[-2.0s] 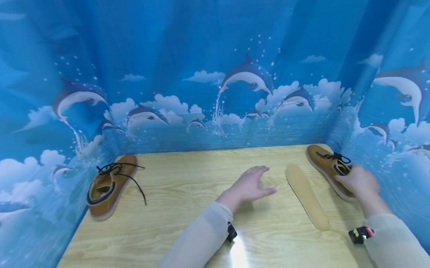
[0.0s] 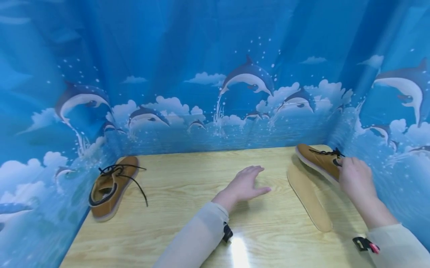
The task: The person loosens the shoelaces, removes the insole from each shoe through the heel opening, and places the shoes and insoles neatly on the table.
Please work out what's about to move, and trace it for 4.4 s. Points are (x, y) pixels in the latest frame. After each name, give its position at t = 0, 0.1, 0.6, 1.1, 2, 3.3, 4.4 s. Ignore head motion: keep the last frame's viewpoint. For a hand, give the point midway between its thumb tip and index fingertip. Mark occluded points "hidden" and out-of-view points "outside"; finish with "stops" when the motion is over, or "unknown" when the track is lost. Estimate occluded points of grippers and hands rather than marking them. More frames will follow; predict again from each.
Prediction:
brown leather shoe with black laces: (324, 164) (322, 163) (302, 164) (281, 171) (246, 191) (234, 208) (235, 208)
left hand: (267, 178) (267, 178) (268, 172) (259, 167) (224, 190) (209, 210) (211, 208)
right hand: (340, 166) (338, 164) (321, 166) (297, 173) (264, 191) (250, 218) (246, 194)

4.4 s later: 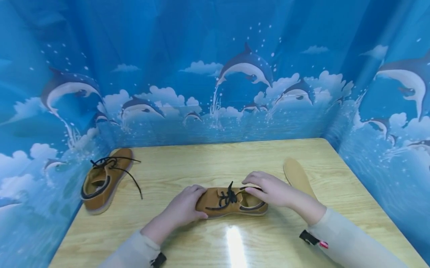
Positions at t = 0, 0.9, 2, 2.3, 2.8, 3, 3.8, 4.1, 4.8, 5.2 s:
right hand: (242, 188) (229, 185) (216, 180) (213, 165) (215, 148) (218, 151) (226, 163) (224, 181) (229, 208) (225, 207)

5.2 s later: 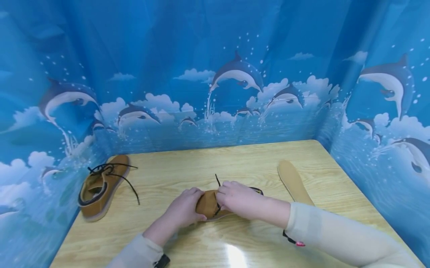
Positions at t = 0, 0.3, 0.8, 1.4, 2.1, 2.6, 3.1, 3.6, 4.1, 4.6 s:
right hand: (221, 208) (207, 195) (195, 160) (215, 166) (226, 181) (230, 187) (228, 193) (229, 196) (228, 189) (225, 189)

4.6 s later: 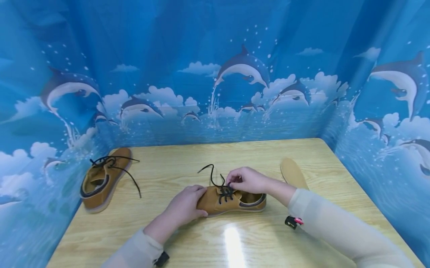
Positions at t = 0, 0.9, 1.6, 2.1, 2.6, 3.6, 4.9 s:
brown leather shoe with black laces: (230, 200) (231, 198) (231, 198) (231, 198) (231, 198) (231, 198) (235, 193)
left hand: (206, 201) (206, 201) (207, 202) (207, 202) (207, 202) (207, 201) (209, 189)
right hand: (228, 186) (230, 166) (244, 124) (239, 150) (242, 161) (245, 184) (247, 186)

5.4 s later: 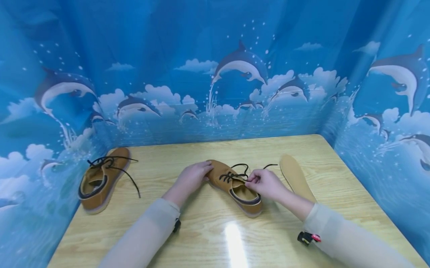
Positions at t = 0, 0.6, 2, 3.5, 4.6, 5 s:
left hand: (210, 174) (221, 184) (222, 186) (216, 187) (211, 188) (218, 182)
right hand: (247, 185) (246, 186) (236, 191) (241, 185) (244, 183) (238, 181)

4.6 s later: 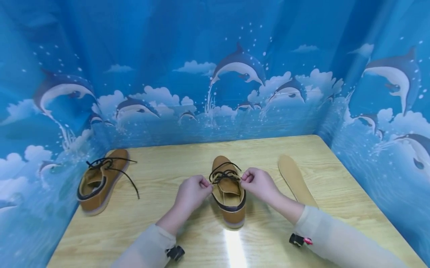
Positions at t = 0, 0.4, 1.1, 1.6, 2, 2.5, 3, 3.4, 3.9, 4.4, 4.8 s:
left hand: (210, 188) (217, 182) (208, 184) (207, 190) (212, 188) (208, 176) (211, 159) (217, 161) (209, 166) (200, 178) (199, 188)
right hand: (243, 182) (237, 181) (245, 178) (246, 178) (241, 180) (239, 184) (238, 186) (238, 187) (241, 185) (240, 180) (238, 174)

